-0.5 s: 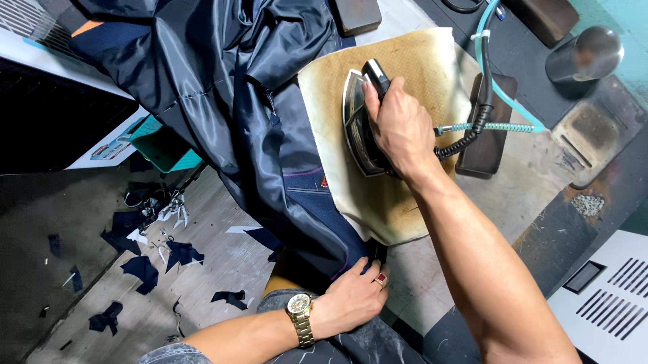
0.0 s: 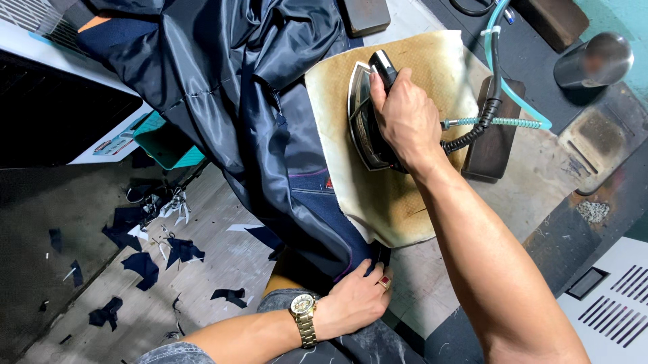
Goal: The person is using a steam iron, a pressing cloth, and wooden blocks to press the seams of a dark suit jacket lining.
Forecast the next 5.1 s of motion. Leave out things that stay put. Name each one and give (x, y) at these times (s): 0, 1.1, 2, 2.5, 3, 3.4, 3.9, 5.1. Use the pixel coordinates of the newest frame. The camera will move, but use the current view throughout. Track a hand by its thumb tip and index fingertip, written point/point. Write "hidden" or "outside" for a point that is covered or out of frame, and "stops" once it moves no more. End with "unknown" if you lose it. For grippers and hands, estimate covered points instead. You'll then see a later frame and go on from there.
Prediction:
steam iron with black handle: (379, 116) (387, 176) (376, 121) (380, 135) (415, 177) (416, 169) (411, 168) (488, 247)
dark wooden block: (494, 129) (494, 129) (494, 129) (494, 129) (494, 129) (516, 128) (455, 17) (373, 175)
left hand: (382, 297)/(380, 293) (381, 301)/(384, 292) (381, 300)/(384, 288) (381, 311)/(384, 296) (458, 121)/(464, 114) (489, 120)/(538, 107) (429, 36)/outside outside
right hand: (373, 75)/(397, 93) (382, 147)/(406, 161) (370, 79)/(396, 95) (372, 102)/(398, 106) (385, 158)/(405, 166) (377, 154)/(407, 166) (380, 147)/(406, 164) (520, 232)/(518, 260)

